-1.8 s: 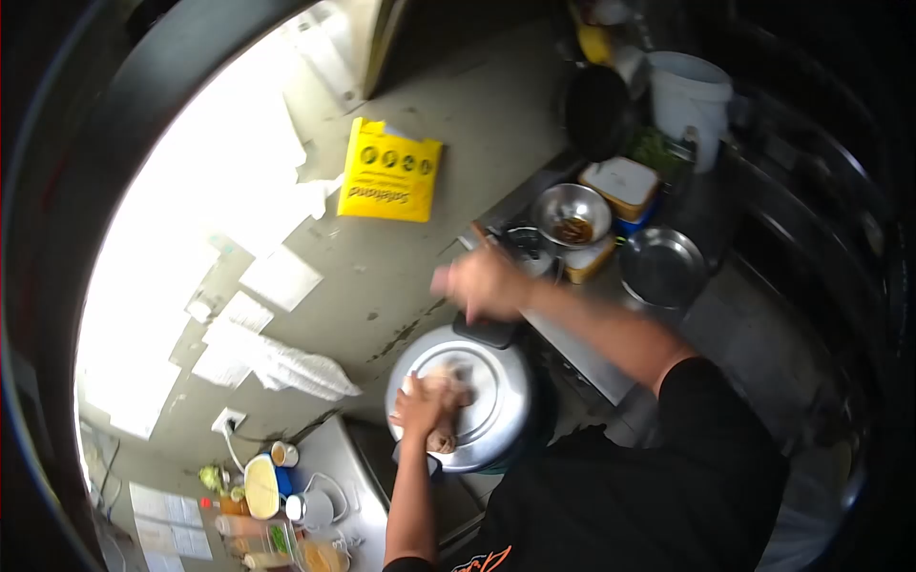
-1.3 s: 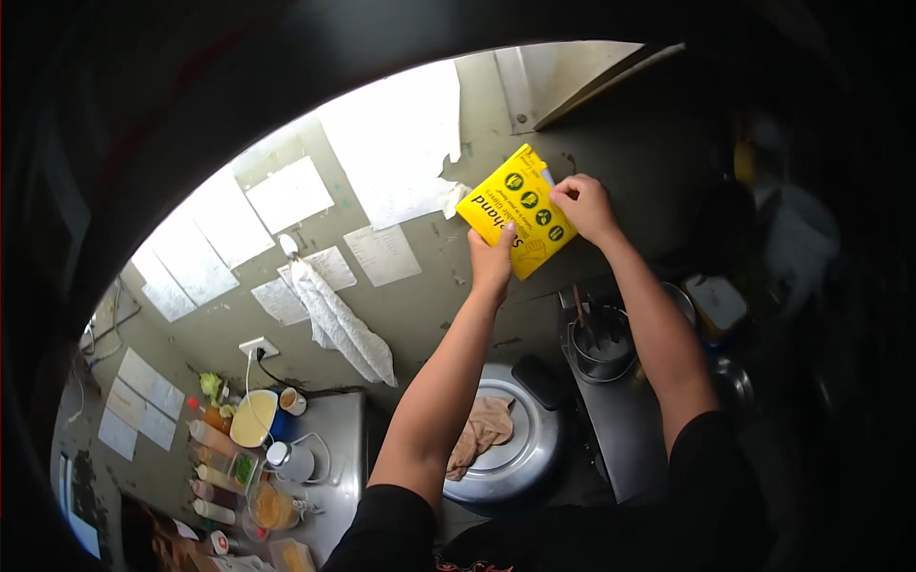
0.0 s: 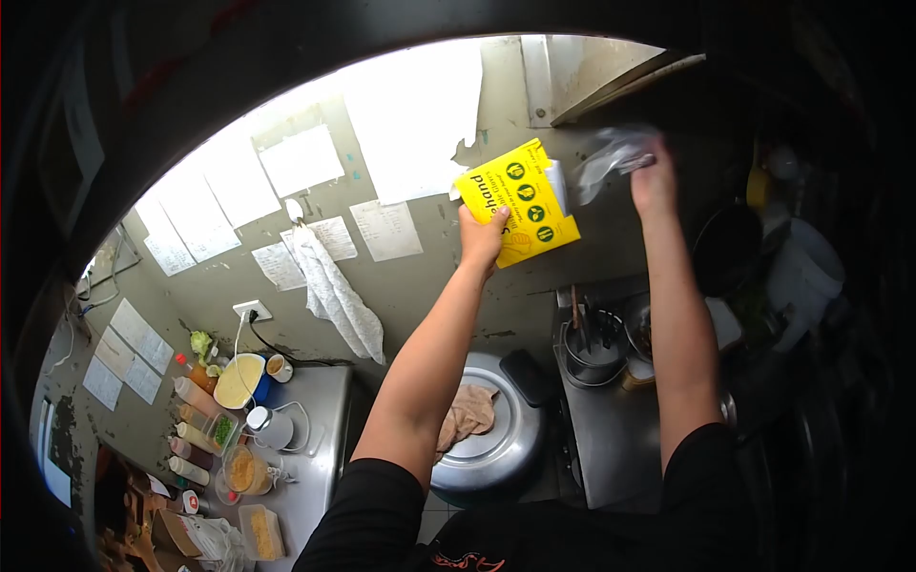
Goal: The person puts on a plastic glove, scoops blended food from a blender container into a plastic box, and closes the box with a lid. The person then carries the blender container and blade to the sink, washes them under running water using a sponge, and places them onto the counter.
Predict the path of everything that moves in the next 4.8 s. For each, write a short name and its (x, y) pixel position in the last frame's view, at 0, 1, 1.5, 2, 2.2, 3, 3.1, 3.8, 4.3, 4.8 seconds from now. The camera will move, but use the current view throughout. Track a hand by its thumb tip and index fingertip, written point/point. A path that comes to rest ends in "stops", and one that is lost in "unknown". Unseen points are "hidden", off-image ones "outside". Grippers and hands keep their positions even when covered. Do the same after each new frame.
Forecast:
yellow glove packet: (517, 202) (523, 221) stops
glass blender bowl: (246, 472) (246, 472) (246, 472) (246, 472) (246, 472) (246, 472) (246, 472) (246, 472) (236, 466) (198, 505)
left hand: (505, 208)/(484, 204) (316, 411)/(329, 397) (232, 552)/(233, 540) outside outside (204, 549)/(210, 551) (206, 526)/(210, 529) (215, 487)/(222, 489) (226, 483)/(231, 487) (201, 522)/(195, 524)
right hand: (650, 136)/(649, 139) (407, 361)/(390, 359) (267, 518)/(266, 519) outside outside (214, 545)/(223, 554) (205, 514)/(207, 522) (208, 445)/(213, 434) (237, 449)/(240, 450) (186, 484)/(193, 485)

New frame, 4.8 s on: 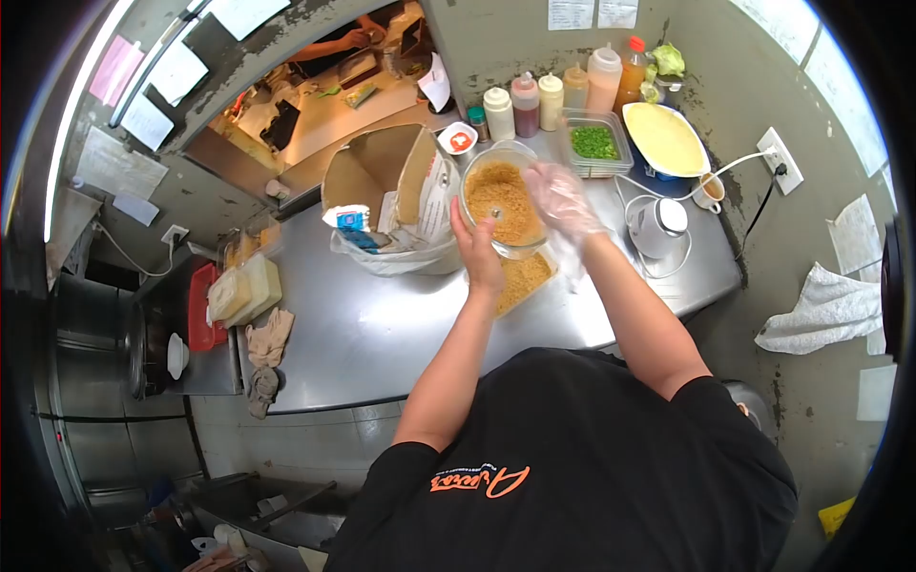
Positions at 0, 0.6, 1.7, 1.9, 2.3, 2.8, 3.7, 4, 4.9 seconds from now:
glass blender bowl: (505, 199) (505, 212) (509, 245) (504, 239) (501, 237) (493, 232) (485, 215) (495, 177) (500, 200)
red plastic spoon: (530, 195) (530, 195) (530, 195) (530, 195) (530, 195) (530, 195) (530, 195) (530, 195) (557, 192)
left hand: (485, 223)/(459, 200) (464, 228)/(471, 204) (500, 278)/(494, 219) (503, 271)/(491, 214) (494, 268)/(481, 211) (488, 262)/(473, 207) (477, 237)/(459, 186) (478, 185)/(454, 161) (472, 209)/(474, 198)
right hand: (530, 170)/(530, 175) (471, 232)/(479, 229) (494, 269)/(480, 244) (482, 267)/(478, 244) (484, 256)/(479, 243) (488, 270)/(481, 258) (501, 274)/(496, 262) (537, 229)/(531, 219) (590, 200)/(585, 203)

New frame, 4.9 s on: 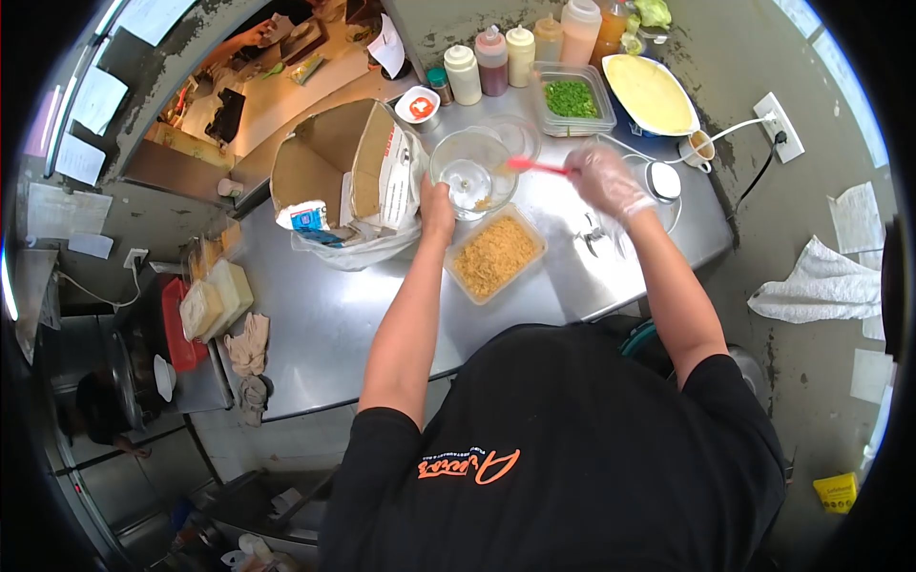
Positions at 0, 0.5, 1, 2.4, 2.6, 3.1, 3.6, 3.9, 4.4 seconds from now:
red plastic spoon: (541, 167) (495, 263) stops
white power cord with plug: (767, 119) (767, 119) (767, 119) (767, 119) (767, 119) (756, 114) (635, 104) stops
left hand: (441, 185)/(442, 171) (452, 195)/(442, 165) (455, 182)/(444, 159) (449, 274)/(452, 278) (466, 277)/(462, 281) (469, 280)/(465, 282) (451, 284)/(446, 283) (442, 294)/(435, 286) (466, 275)/(460, 267)
right hand: (576, 171)/(571, 174) (515, 211)/(513, 209) (492, 210)/(488, 212) (544, 188)/(541, 169) (681, 145)/(676, 143) (768, 112)/(763, 103) (563, 180)/(567, 167) (569, 259)/(567, 251) (645, 247)/(661, 258)

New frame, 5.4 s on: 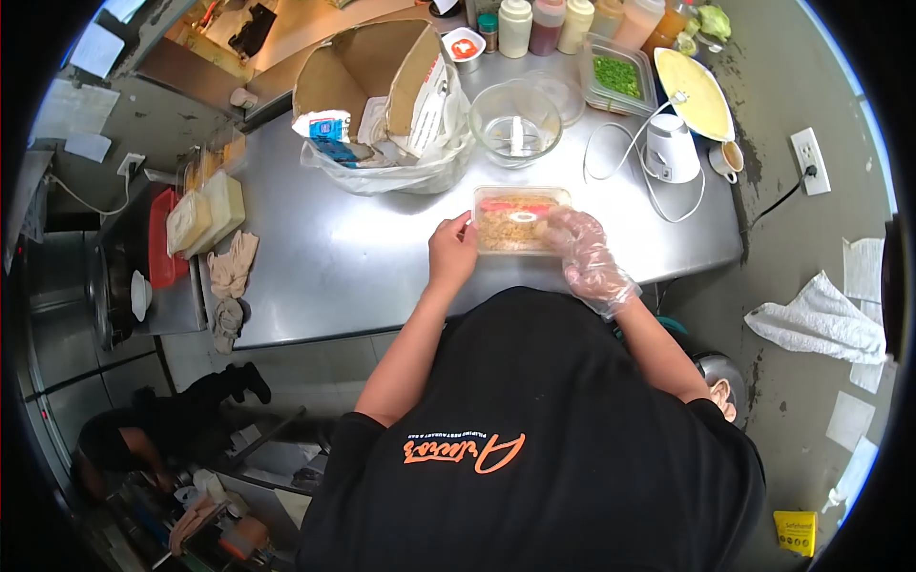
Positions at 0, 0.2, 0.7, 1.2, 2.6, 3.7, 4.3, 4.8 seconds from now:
peach cloth: (723, 399) (723, 399) (723, 399) (723, 399) (723, 399) (723, 399) (765, 439) (681, 440)
clear plastic food box: (521, 222) (511, 223) (717, 288) hidden hidden hidden hidden hidden
clear rectangular box lid: (521, 217) (513, 220) (670, 246) hidden hidden hidden hidden hidden
left hand: (473, 224)/(466, 211) (479, 234)/(473, 220) (557, 201)/(576, 198) unknown
right hand: (564, 258)/(549, 229) (553, 214)/(555, 181) (671, 313)/(726, 260) unknown

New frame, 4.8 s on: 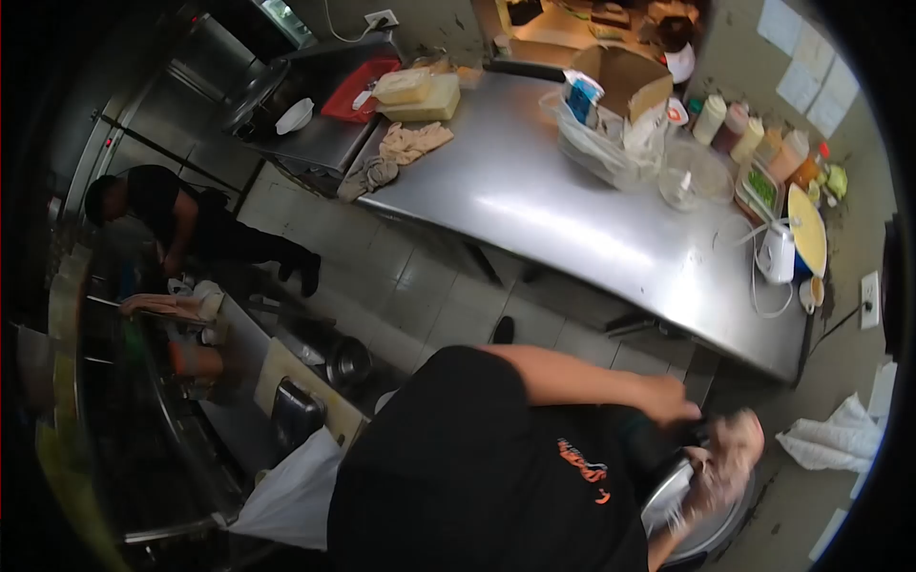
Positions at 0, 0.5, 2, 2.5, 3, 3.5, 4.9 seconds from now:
peach cloth: (730, 446) (683, 456) hidden hidden hidden hidden hidden
glass blender bowl: (691, 177) (691, 177) (691, 177) (691, 177) (691, 177) (691, 177) (655, 196)
beige wiping cloth: (414, 142) (408, 136) (682, 256) (418, 245) (386, 382) (669, 267) (700, 214)
left hand: (678, 409)/(666, 401) (423, 148)/(417, 141) (485, 311)/(490, 323) (424, 471)/(408, 482) (359, 416)/(387, 385) (447, 413)/(459, 417) (639, 196)/(632, 188)
right hand: (731, 460)/(750, 445) (680, 327)/(672, 313) (678, 238)/(679, 223) (436, 244)/(434, 247) (394, 364)/(391, 366) (659, 264)/(666, 256) (714, 192)/(709, 182)

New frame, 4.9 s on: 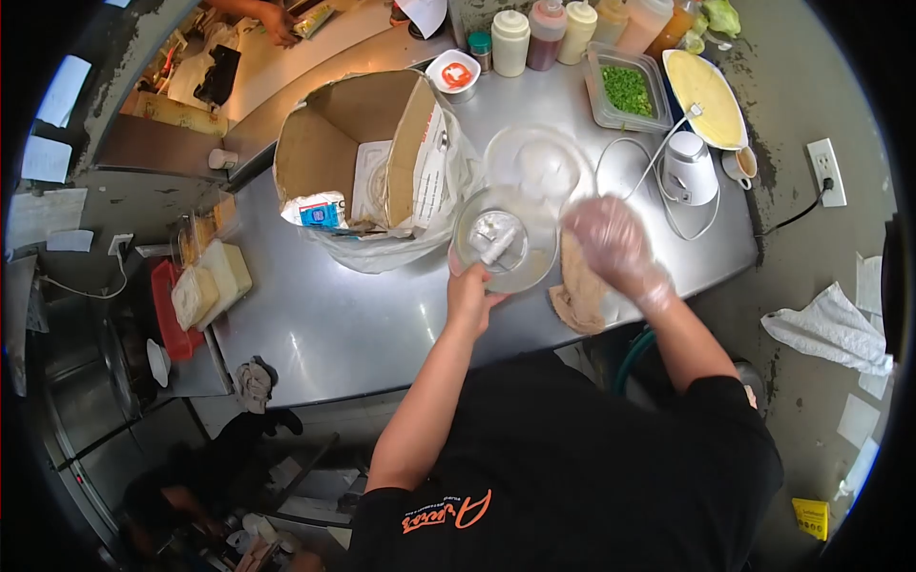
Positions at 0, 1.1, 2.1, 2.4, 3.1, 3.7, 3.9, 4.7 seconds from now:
glass blender bowl: (504, 239) (385, 366) (270, 480) (226, 482) (103, 416) (102, 379) (99, 382) (85, 392)
beige wiping cloth: (580, 290) (485, 239) (289, 452) (186, 444) hidden hidden hidden (85, 410)
round clear blender lid: (538, 170) (384, 369) (272, 481) (228, 483) (101, 414) (99, 377) (97, 382) (84, 391)
left hand: (485, 273)/(470, 244) (370, 399)/(376, 368) (286, 488)/(285, 476) (238, 491)/(237, 477) (105, 425)/(106, 416) (101, 378)/(108, 375) (98, 381)/(104, 376) (109, 408)/(106, 406)
right hand: (585, 226)/(571, 220) (493, 250)/(483, 242) (298, 441)/(293, 442) (197, 431)/(188, 430) (94, 415)/(90, 397) (95, 386)/(93, 365) (98, 388)/(91, 370) (96, 396)/(94, 395)

